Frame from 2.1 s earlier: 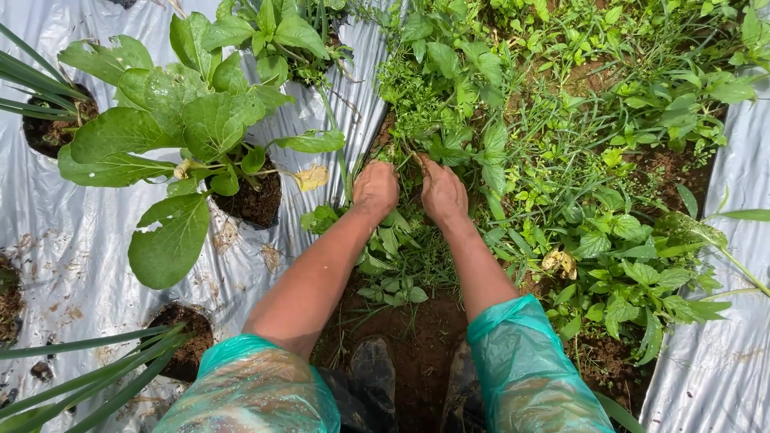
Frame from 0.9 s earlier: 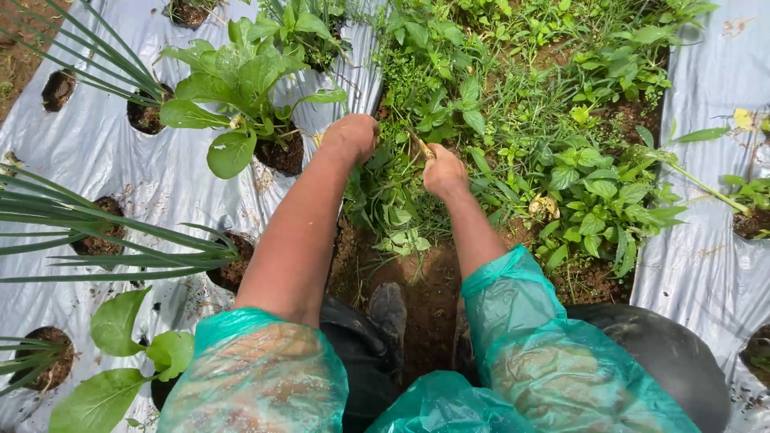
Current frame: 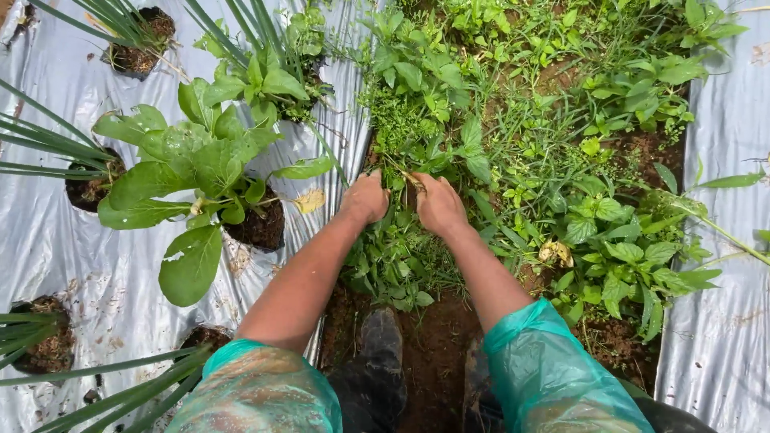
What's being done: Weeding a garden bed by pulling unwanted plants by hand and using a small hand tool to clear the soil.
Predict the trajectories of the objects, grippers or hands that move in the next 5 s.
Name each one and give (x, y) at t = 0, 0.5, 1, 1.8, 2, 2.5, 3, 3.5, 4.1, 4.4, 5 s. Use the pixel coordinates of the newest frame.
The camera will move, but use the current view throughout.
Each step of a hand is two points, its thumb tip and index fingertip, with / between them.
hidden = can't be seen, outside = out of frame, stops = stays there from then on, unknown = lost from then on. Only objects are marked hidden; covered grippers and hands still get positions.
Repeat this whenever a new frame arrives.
small knife with a pale yellowish handle: (409, 178) (398, 170) (388, 164) (394, 163) (395, 163) (402, 160) (409, 161) (406, 174) (405, 186) (404, 185) (412, 188)
left hand: (389, 194)/(379, 177) (406, 210)/(393, 194) (412, 212)/(397, 195) (410, 212)/(403, 201) (416, 222)/(411, 226) (404, 188)/(403, 201) (392, 187)/(396, 192) (384, 183)/(389, 189) (385, 188)/(390, 195) (384, 187)/(385, 191) (407, 157)/(393, 142)
right hand: (425, 195)/(415, 179) (418, 179)/(408, 169) (413, 170)/(400, 165) (410, 166)/(400, 164) (411, 167)/(400, 165) (422, 168)/(411, 160) (431, 177)/(421, 165) (418, 197)/(411, 177) (410, 199)/(406, 182) (415, 204)/(412, 188) (419, 210)/(419, 203)

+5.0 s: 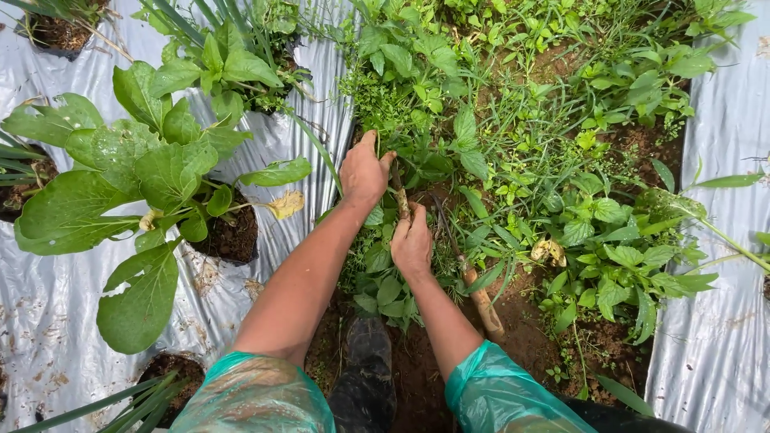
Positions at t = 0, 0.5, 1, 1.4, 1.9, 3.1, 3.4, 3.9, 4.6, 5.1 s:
small knife with a pale yellowish handle: (399, 191) (391, 198) (372, 187) (370, 180) hidden hidden hidden hidden (378, 158) (373, 158)
tall broad-leaved weed: (457, 144) (413, 130) (409, 122) (410, 119) (410, 118) (402, 132) (404, 160) (458, 168) (428, 200) (428, 200)
left hand: (395, 159)/(379, 142) (357, 147)/(354, 149) (362, 142)/(351, 150) (361, 139)/(352, 148) (360, 138)/(353, 148) (359, 138)/(351, 146) (359, 156)/(357, 163) (374, 190)/(384, 188) (366, 208)/(376, 202) (375, 212)/(372, 204)
right hand: (408, 216)/(407, 207) (394, 210)/(388, 207) (378, 199)/(381, 193) (375, 190)/(376, 184) (375, 188)/(380, 184) (373, 180)/(367, 181) (386, 199)/(381, 199) (461, 197)/(474, 182) (382, 176)/(381, 154) (381, 183)/(379, 158)

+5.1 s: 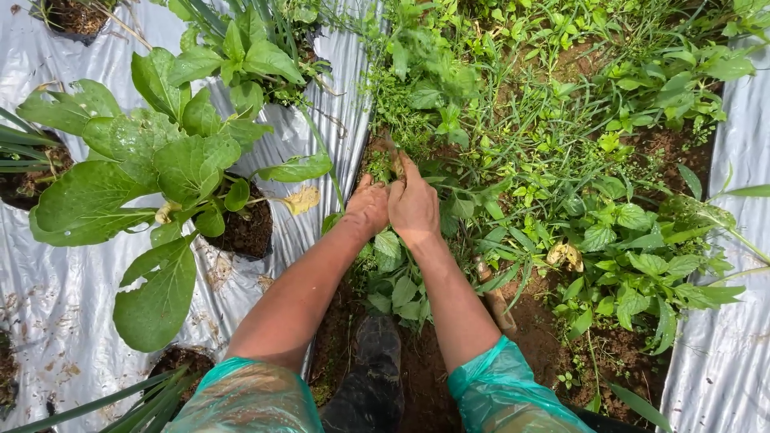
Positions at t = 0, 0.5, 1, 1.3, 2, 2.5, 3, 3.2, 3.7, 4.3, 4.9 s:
small knife with a pale yellowish handle: (395, 158) (392, 155) (388, 154) (388, 156) (390, 161) hidden hidden hidden (435, 159) (417, 163) (445, 176)
left hand: (389, 211)/(386, 203) (390, 205)/(389, 208) (397, 205)/(389, 189) (393, 206)/(380, 194) (389, 204)/(379, 196) (399, 211)/(400, 197) (393, 215)/(400, 199) (389, 217)/(399, 200) (406, 217)/(419, 200) (409, 230)/(413, 212) (425, 244)/(440, 225)
right hand: (402, 184)/(400, 158) (392, 177)/(392, 154) (387, 169)/(391, 153) (381, 177)/(386, 161) (390, 178)/(394, 162) (382, 181)/(386, 164) (384, 187)/(384, 171) (382, 193)/(382, 171) (428, 185)/(436, 194) (410, 182)/(416, 176) (435, 199)/(444, 187)

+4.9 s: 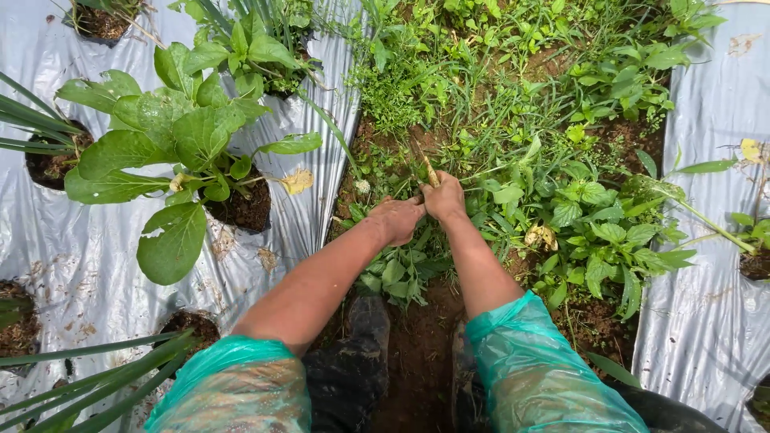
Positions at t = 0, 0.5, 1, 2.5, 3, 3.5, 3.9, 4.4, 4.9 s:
small knife with a pale yellowish handle: (428, 167) (470, 214) (469, 174) (351, 118) (350, 122) (350, 121) (350, 123) (377, 157) (354, 132)
left hand: (411, 229)/(425, 212) (434, 238)/(446, 219) (390, 198)/(392, 187) (361, 154)/(346, 152) (357, 154)/(343, 153) (358, 157)/(345, 155) (347, 161)/(342, 157) (358, 176)/(358, 175) (349, 164)/(346, 161)
right hand: (420, 188)/(429, 178) (466, 226)/(472, 216) (467, 198)/(469, 192) (376, 154)/(378, 154) (392, 169)/(388, 170) (412, 160)/(411, 158) (369, 177)/(367, 153) (363, 177)/(362, 173) (394, 175)/(393, 173)

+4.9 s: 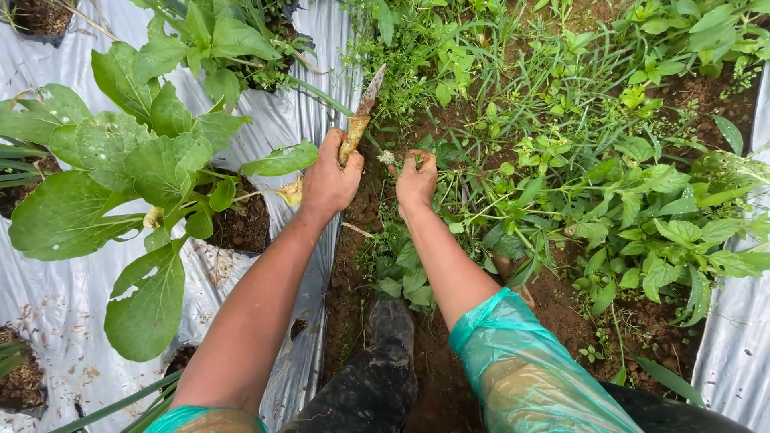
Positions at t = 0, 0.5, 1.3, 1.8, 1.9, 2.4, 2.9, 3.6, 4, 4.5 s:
small knife with a pale yellowish handle: (360, 118) (365, 119) (376, 148) (439, 193) (439, 201) (461, 214) (443, 226) (410, 213) (416, 214) (416, 224)
left hand: (357, 157)/(353, 153) (360, 162)/(355, 156) (359, 183)/(360, 172) (426, 231)/(422, 220) (429, 241)/(426, 230) (458, 251)/(454, 240) (448, 263)/(439, 253) (418, 251)/(412, 243) (417, 248)/(411, 236) (417, 253)/(407, 239)
right hand: (410, 159)/(409, 156) (374, 137)/(379, 134) (394, 213)/(389, 199) (453, 229)/(451, 218) (461, 233)/(464, 220) (519, 260)/(521, 233) (518, 264)/(526, 246) (497, 234)/(499, 215) (464, 251)/(458, 245) (478, 243)/(478, 228)

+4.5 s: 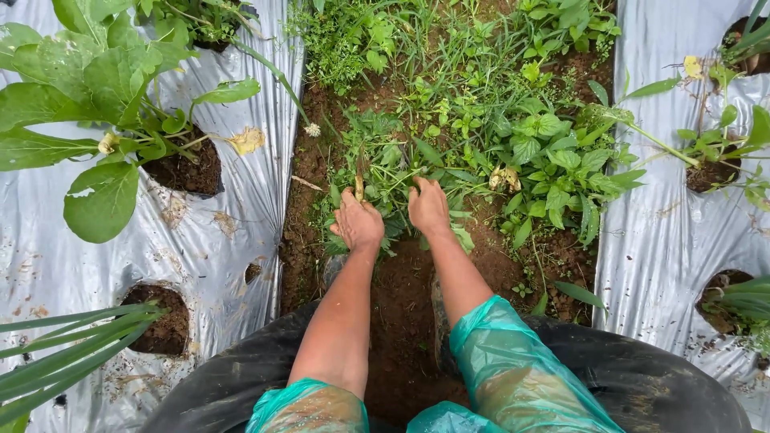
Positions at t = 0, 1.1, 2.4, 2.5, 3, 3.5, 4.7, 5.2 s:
small knife with a pale yellowish handle: (359, 178) (361, 182) hidden hidden hidden hidden (383, 152) (386, 161)
hand hoe with a wooden handle: (411, 168) (411, 168) (409, 161) (406, 162) (403, 152) (407, 140) (472, 108) (464, 109)
bunch of loose leafy weeds: (385, 186) (390, 212) (416, 230) stops
left hand: (361, 203)/(351, 193) (388, 199)/(360, 192) (412, 170)/(412, 164) (411, 171)/(413, 166) (403, 152)/(404, 149) (414, 143)/(409, 139) (385, 172)/(377, 158) (405, 191)/(393, 200)
right hand: (413, 191)/(413, 181) (428, 211)/(435, 200) (416, 182)/(416, 182) (423, 182)/(424, 191) (441, 198)/(442, 194) (418, 181)/(427, 178) (469, 118)/(468, 122) (464, 122)/(463, 126)

